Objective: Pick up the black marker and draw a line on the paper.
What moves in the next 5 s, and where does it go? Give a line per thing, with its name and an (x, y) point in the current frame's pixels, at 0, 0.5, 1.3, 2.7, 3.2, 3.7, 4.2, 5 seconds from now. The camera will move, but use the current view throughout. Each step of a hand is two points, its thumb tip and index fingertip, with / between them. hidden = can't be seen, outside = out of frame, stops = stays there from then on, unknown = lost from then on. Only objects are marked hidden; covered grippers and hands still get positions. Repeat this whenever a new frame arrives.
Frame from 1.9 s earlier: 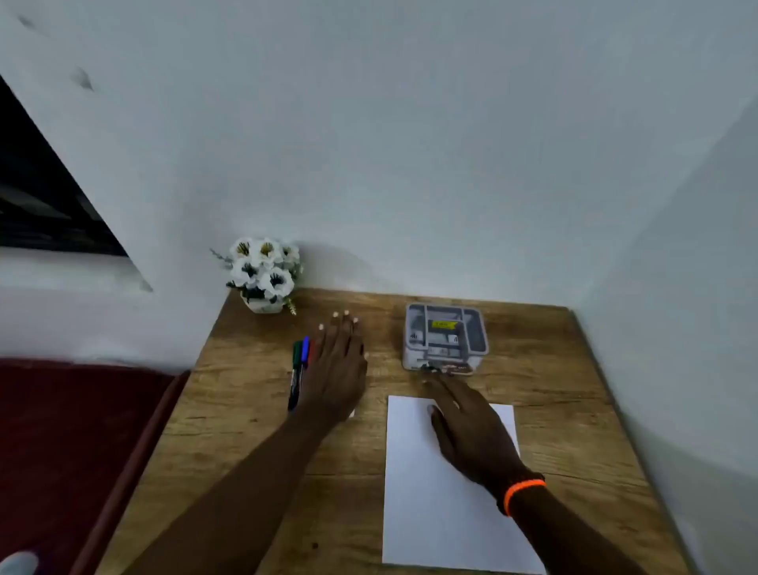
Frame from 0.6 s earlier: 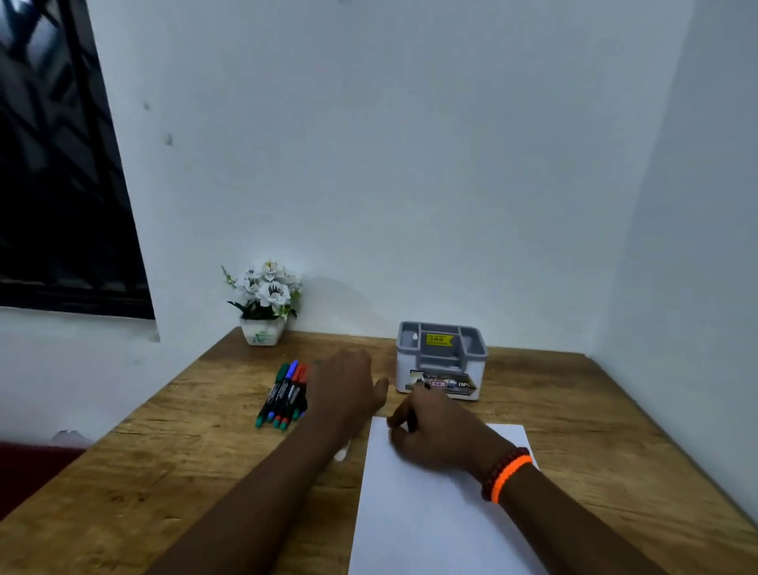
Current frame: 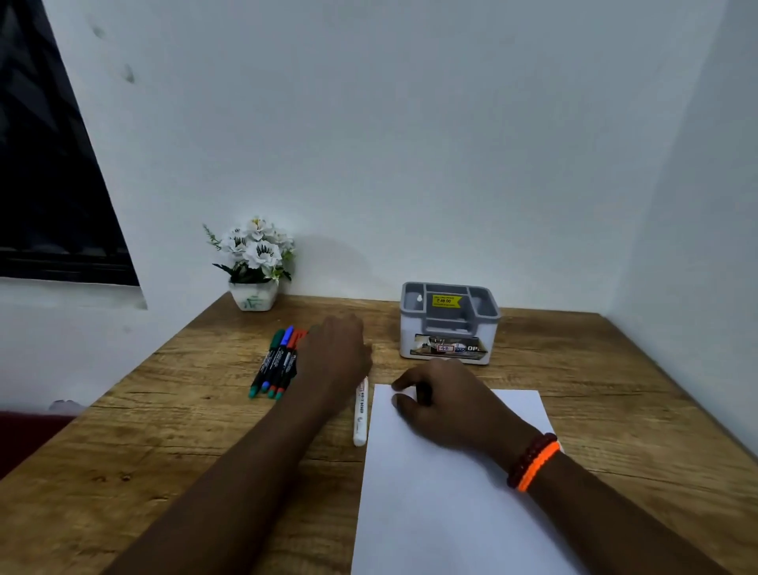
white marker with black cap: (361, 405) (377, 394) (440, 375) (407, 373) (409, 368) (410, 354) (411, 354) (406, 361)
left hand: (371, 339)/(358, 343) (383, 340)/(377, 349) (417, 321)/(407, 327) (376, 422)/(362, 379) (378, 424)/(367, 379) (378, 422)/(375, 376) (377, 415)/(379, 374) (375, 421)/(373, 376)
right hand: (394, 389)/(390, 378) (402, 374)/(402, 392) (416, 334)/(413, 368) (404, 369)/(401, 352) (388, 360)/(388, 372) (394, 365)/(397, 378) stops

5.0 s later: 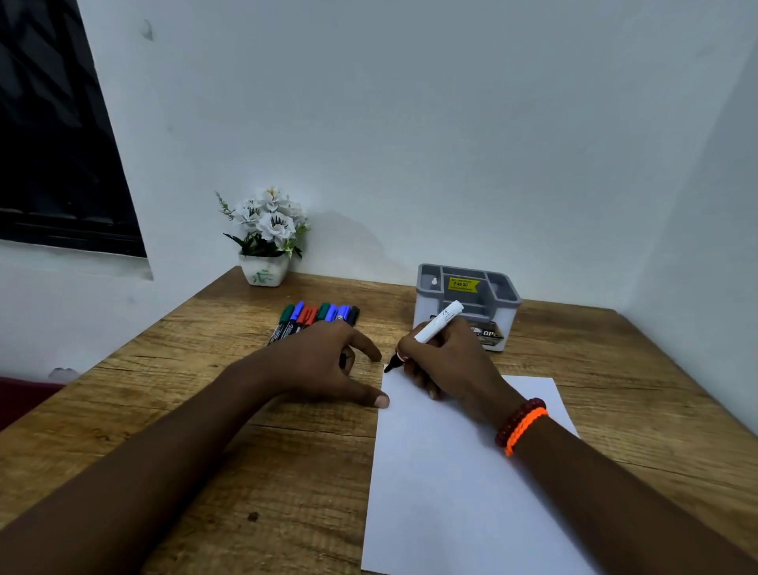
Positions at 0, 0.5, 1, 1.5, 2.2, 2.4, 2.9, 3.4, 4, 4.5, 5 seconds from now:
white marker with black cap: (426, 333) (431, 333) (432, 334) (435, 335) (438, 331) (441, 330) (445, 330) (446, 329) (450, 330) (454, 332) (458, 333)
right hand: (403, 346)/(409, 359) (404, 345)/(412, 358) (405, 346)/(414, 355) (406, 346)/(417, 356) (409, 345)/(424, 355) (411, 343)/(424, 356) (415, 341)/(429, 354) (417, 338)/(431, 354) (421, 338)/(436, 355) (424, 338)/(438, 354) (429, 340)/(447, 357)

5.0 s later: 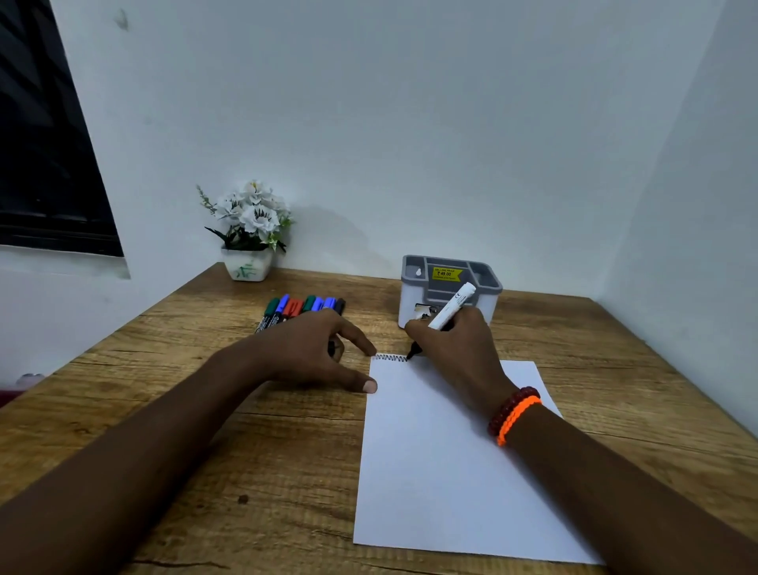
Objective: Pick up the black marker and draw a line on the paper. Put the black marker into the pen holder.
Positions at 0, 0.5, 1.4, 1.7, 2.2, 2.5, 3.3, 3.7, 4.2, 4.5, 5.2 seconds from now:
white marker with black cap: (442, 319) (447, 319) (466, 293) (462, 286) (446, 294) (444, 298) (394, 336) (436, 265) (424, 238) (414, 252) (414, 248)
left hand: (378, 378)/(381, 346) (376, 380)/(381, 347) (375, 284)/(383, 259) (381, 303)/(383, 292) (386, 307)/(386, 300) (383, 302)/(385, 296) (372, 277)/(371, 277) (365, 309)/(364, 309) (367, 314)/(358, 317) (366, 313)/(357, 317) (344, 317)/(334, 318)
right hand: (414, 327)/(432, 342) (419, 325)/(438, 337) (434, 298)/(432, 303) (439, 290)/(433, 293) (422, 297)/(417, 301) (417, 297)/(414, 299) (392, 345)/(387, 311) (439, 264)/(448, 214) (433, 222)/(428, 196) (420, 248)/(421, 224) (448, 312)/(442, 311)

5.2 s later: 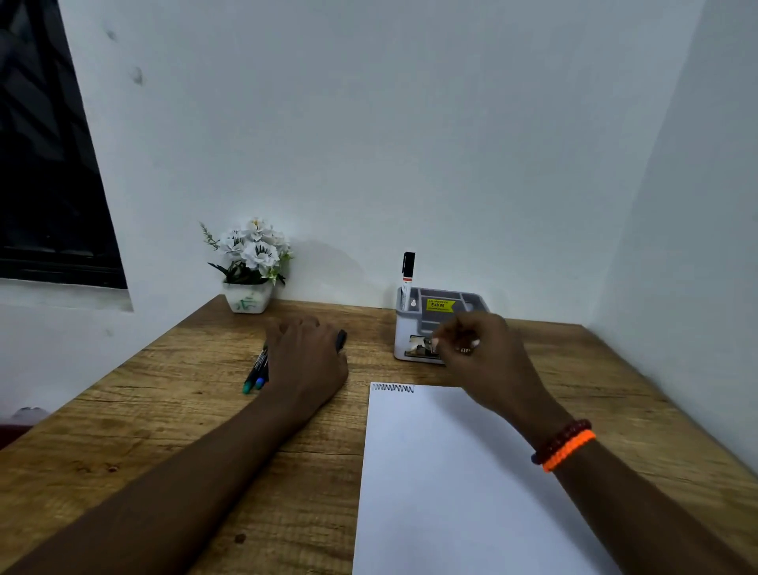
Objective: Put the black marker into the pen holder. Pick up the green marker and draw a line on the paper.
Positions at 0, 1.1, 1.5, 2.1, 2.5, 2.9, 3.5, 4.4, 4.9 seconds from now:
black marker with green end: (340, 341) (412, 361) (440, 370) (423, 369) (438, 380) (453, 374) (467, 366) (464, 360) (463, 360)
left hand: (341, 349)/(332, 351) (418, 353)/(411, 366) (389, 328)/(393, 342) (390, 337)/(396, 337) (375, 323)/(385, 325) (390, 363)/(397, 363) (404, 399)/(404, 378) (405, 398)/(403, 386) (404, 397)/(403, 387)
right hand: (442, 344)/(435, 344) (427, 334)/(414, 352) (422, 342)/(411, 355) (407, 350)/(392, 358) (408, 354)/(410, 350) (449, 342)/(427, 332) (436, 362)/(428, 360) (430, 376)/(433, 380) (432, 377)/(436, 382)

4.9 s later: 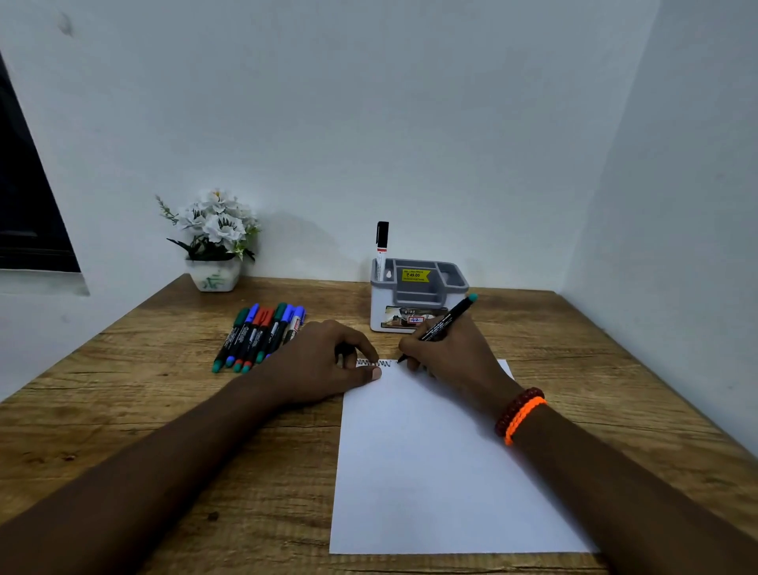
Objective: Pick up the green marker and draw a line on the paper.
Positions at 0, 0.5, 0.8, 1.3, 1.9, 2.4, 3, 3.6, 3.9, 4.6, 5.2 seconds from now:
black marker with green end: (438, 327) (441, 327) (441, 326) (444, 325) (447, 326) (449, 326) (452, 324) (454, 323) (456, 323) stops
right hand: (408, 346)/(412, 350) (408, 345)/(416, 351) (409, 345)/(417, 347) (412, 344)/(419, 348) (413, 343)/(421, 344) (414, 342)/(421, 340) (417, 341)/(423, 339) (420, 339)/(423, 336) (421, 339)/(429, 343) (425, 337)/(430, 339) (427, 336)/(431, 343)

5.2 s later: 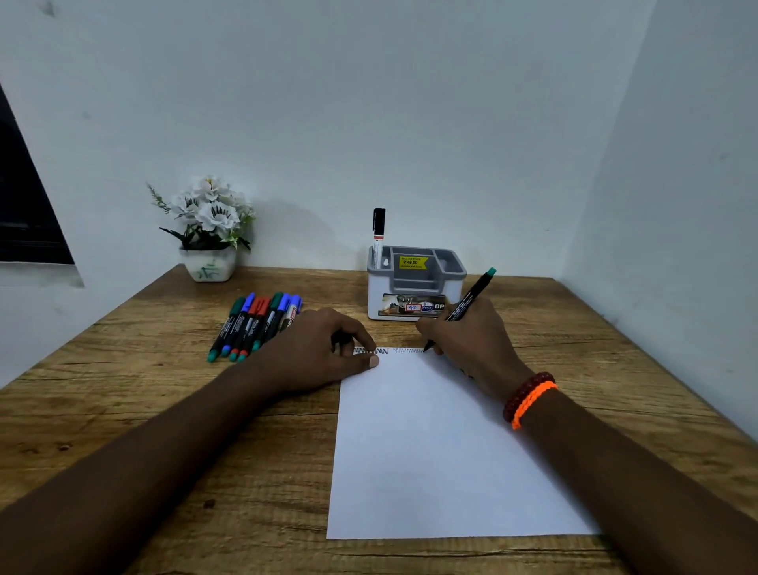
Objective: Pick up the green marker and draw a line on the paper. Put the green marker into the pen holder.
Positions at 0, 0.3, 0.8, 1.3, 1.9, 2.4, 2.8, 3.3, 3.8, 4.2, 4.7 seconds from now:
black marker with green end: (459, 308) (462, 308) (463, 309) (471, 305) (462, 297) (455, 297) (436, 299) (425, 306) (424, 304) (404, 318) (394, 334)
left hand: (378, 355)/(377, 346) (377, 355)/(376, 347) (377, 356)/(376, 347) (376, 353)/(377, 343) (360, 308)/(369, 296) (362, 307)/(356, 295) (366, 316)/(364, 297) (369, 319)/(370, 304) (369, 319)/(370, 303) (355, 296)/(359, 286) (352, 280)/(361, 299)
right hand: (425, 323)/(430, 330) (427, 322)/(434, 332) (430, 323)/(437, 334) (433, 314)/(444, 332) (425, 301)/(425, 302) (433, 293)/(431, 297) (420, 296)/(419, 298) (400, 306)/(407, 311) (400, 304)/(403, 308) (401, 322)/(405, 327) (393, 334)/(391, 270)

